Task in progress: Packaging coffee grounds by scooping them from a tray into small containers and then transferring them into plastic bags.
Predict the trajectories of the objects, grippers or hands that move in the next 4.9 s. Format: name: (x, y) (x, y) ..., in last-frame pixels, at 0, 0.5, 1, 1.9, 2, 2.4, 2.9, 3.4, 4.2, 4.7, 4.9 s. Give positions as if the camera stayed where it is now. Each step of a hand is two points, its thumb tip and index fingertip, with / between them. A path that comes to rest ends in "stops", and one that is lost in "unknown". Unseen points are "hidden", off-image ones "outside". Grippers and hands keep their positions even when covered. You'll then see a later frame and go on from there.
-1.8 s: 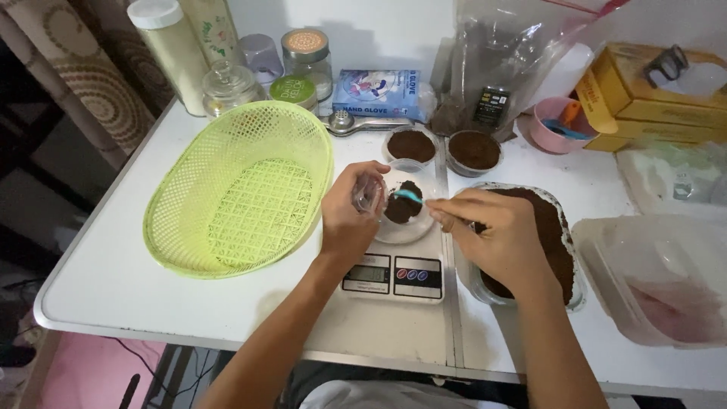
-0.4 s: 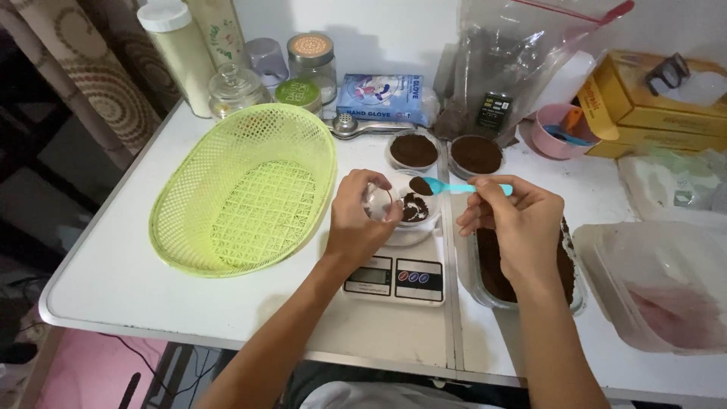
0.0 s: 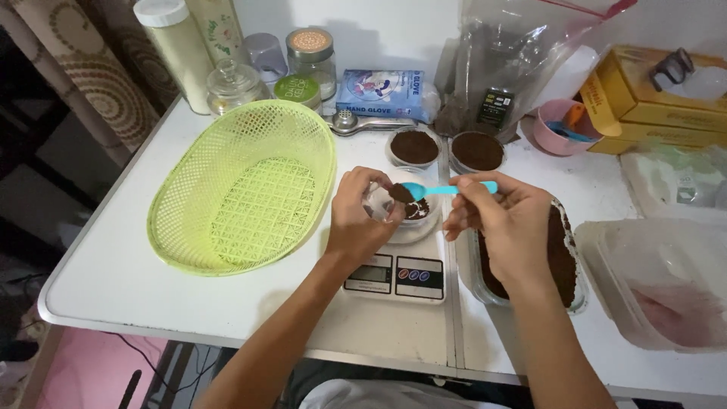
teal plastic spoon: (445, 190) (410, 205) (404, 209) (399, 210) (401, 205) (418, 190) (442, 181) (426, 185) (435, 188) (432, 205) (427, 205)
small clear zip bag: (381, 203) (382, 209) (382, 208) (381, 207) (381, 204) (382, 203) (375, 198) (372, 195) (366, 194) stops
clear round plastic cup: (411, 202) (411, 202) (411, 202) (411, 202) (411, 202) (411, 202) (411, 202) (408, 192) stops
left hand: (399, 200)/(390, 187) (399, 201)/(393, 192) (405, 201)/(392, 192) (400, 204)/(390, 192) (400, 203)/(390, 192) (394, 200)/(386, 188) (389, 195)/(388, 184) (386, 182)/(385, 173) (385, 180)/(382, 174) (386, 181)/(381, 176) (380, 179)/(375, 173)
right hand: (458, 183)/(450, 184) (412, 204)/(406, 197) (410, 208)/(403, 203) (406, 206)/(396, 206) (408, 200)/(397, 202) (434, 177)/(420, 185) (453, 177)/(447, 178) (433, 200)/(426, 191) (441, 198)/(434, 194) (437, 202)/(432, 204) (439, 204)/(429, 205)

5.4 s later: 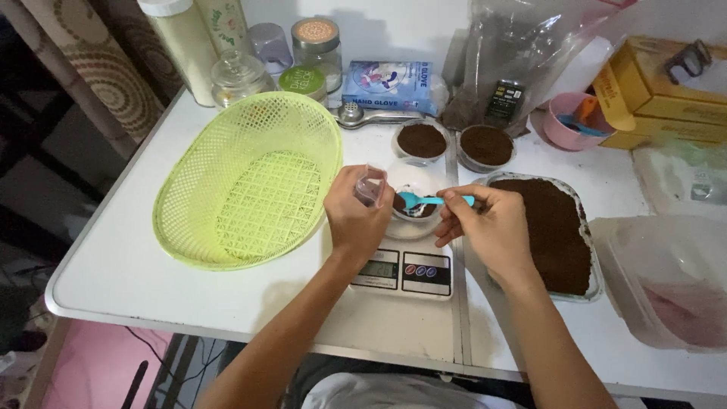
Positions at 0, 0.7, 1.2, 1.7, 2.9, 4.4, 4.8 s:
teal plastic spoon: (435, 201) (466, 184) (420, 189) (447, 176) (426, 199) (433, 202) (440, 196)
small clear zip bag: (369, 190) (376, 195) (384, 198) (377, 194) (376, 191) (369, 187) (374, 194)
left hand: (385, 183)/(380, 176) (391, 188)/(384, 180) (396, 194)/(389, 184) (383, 190)/(381, 178) (390, 180)/(388, 168) (388, 175)/(379, 171) (391, 181)/(384, 173)
right hand: (447, 196)/(437, 197) (483, 179)/(472, 181) (429, 183)/(419, 183) (460, 169)/(450, 171) (434, 202)/(427, 199) (439, 200)/(433, 203) (454, 191)/(445, 194)

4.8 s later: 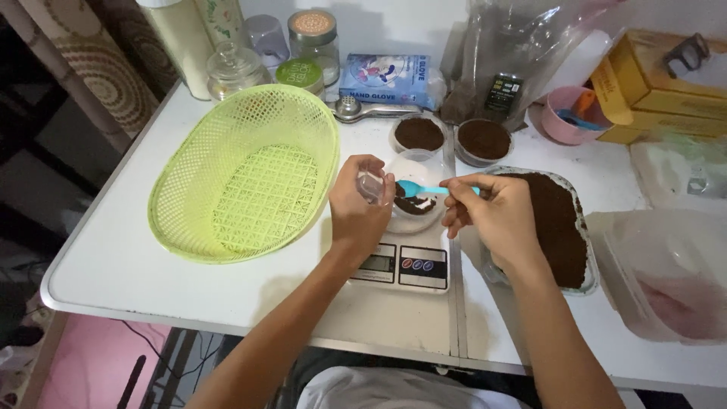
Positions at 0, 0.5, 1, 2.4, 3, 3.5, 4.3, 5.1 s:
teal plastic spoon: (437, 190) (451, 181) (469, 169) (390, 179) (384, 180) (393, 184) (381, 179) (437, 185)
left hand: (389, 175)/(382, 166) (379, 175)/(374, 165) (396, 184)/(385, 168) (395, 185)/(387, 163) (391, 181)/(382, 170) (400, 192)/(373, 181) (392, 177)/(385, 148) (377, 186)/(370, 152)
right hand: (451, 184)/(443, 188) (469, 176)/(460, 177) (487, 164)/(476, 165) (393, 173)/(385, 173) (387, 166)/(387, 181) (400, 167)/(396, 177) (382, 173)/(371, 176) (451, 179)/(447, 176)

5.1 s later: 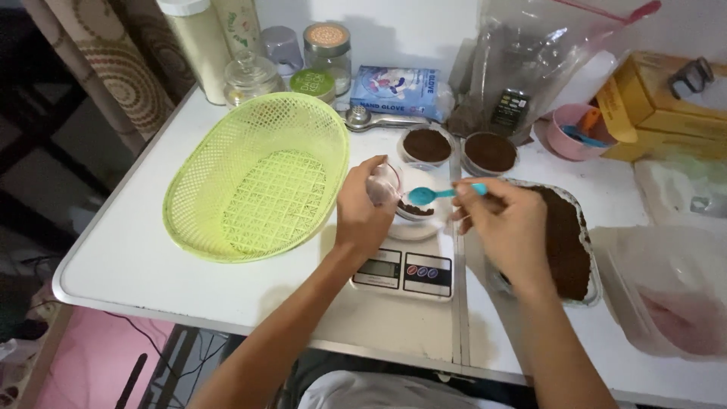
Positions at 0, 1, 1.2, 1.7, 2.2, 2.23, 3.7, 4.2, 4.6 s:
teal plastic spoon: (446, 193) (429, 192) (421, 201) (451, 194) (443, 209) (441, 210) (452, 198) (436, 198) (403, 197)
clear round plastic cup: (417, 198) (420, 182) (423, 182) (430, 183) (428, 176) (428, 177) (421, 202) stops
left hand: (386, 192)/(381, 159) (392, 181)/(395, 164) (393, 182)/(396, 164) (400, 185)/(402, 166) (402, 184)/(401, 168) (402, 184)/(401, 168) (403, 200)/(387, 178) stops
right hand: (460, 188)/(456, 185) (436, 209)/(429, 197) (429, 218)/(422, 206) (455, 220)/(450, 207) (451, 219)/(443, 209) (448, 220)/(441, 210) (472, 211)/(465, 200) (452, 201)/(443, 193) (409, 200)/(397, 194)

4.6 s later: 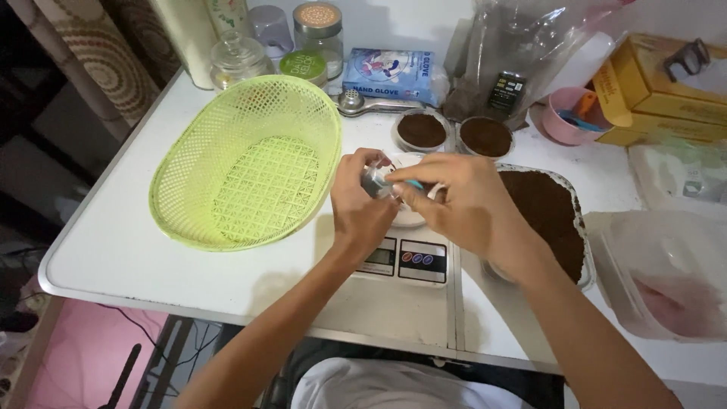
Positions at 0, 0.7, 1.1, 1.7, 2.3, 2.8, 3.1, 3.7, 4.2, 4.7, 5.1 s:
teal plastic spoon: (398, 182) (449, 184) (440, 188) (534, 174) (633, 200) stops
small clear zip bag: (378, 183) (379, 181) (378, 182) (377, 182) (406, 175) (495, 181) (497, 181) (488, 183) (500, 188) (529, 181) (532, 186)
clear round plastic cup: (413, 185) (413, 185) (423, 178) (422, 170) (474, 154) (581, 150) (587, 150) (574, 150) (599, 174) (659, 147) (608, 150)
left hand: (395, 188)/(385, 162) (393, 187)/(390, 170) (387, 181)/(389, 166) (380, 196)/(386, 163) (424, 169)/(422, 150) (518, 167)/(512, 149) (524, 166)/(519, 147) (512, 164)/(508, 146) (529, 173)/(528, 158) (553, 179)/(542, 159) (567, 207)/(536, 169)
right hand: (404, 185)/(391, 179) (459, 187)/(454, 181) (445, 195)/(438, 188) (546, 167)/(544, 172) (601, 188)/(631, 164) (569, 214)/(694, 168) (575, 212)/(699, 159) (560, 221)/(651, 130) (565, 228)/(600, 110) (606, 212)/(651, 100) (586, 195)/(601, 103)

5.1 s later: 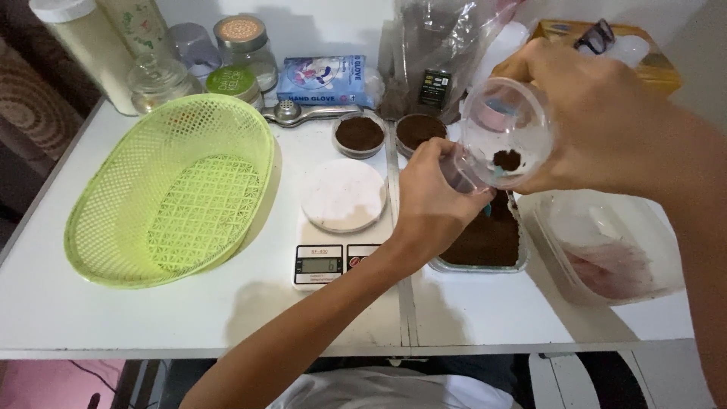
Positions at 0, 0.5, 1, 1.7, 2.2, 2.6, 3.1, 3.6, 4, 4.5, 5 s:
small clear zip bag: (459, 174) (457, 174) (454, 166) (438, 158) (337, 159) (322, 173) (321, 164) (330, 178) (341, 180) (351, 190) (362, 194)
clear round plastic cup: (504, 134) (479, 150) (466, 153) (505, 76) (416, 143) (348, 181) (338, 193) stops
left hand: (491, 190)/(461, 158) (485, 189)/(454, 162) (483, 178)/(457, 157) (460, 164)/(447, 144) (355, 129)/(360, 99) (332, 139)/(334, 108) (332, 138)/(324, 129) (348, 151)/(344, 148) (358, 158)/(353, 150) (365, 163)/(362, 161) (376, 170)/(371, 169)
right hand: (501, 177)/(499, 89) (483, 152)/(478, 119) (509, 129)/(454, 123) (477, 122)/(527, 33) (390, 162)/(440, 101) (334, 210)/(369, 145) (336, 229)/(370, 141) (367, 149)/(370, 140) (366, 148)/(375, 128) (375, 154)/(388, 135) (382, 163)/(396, 150)

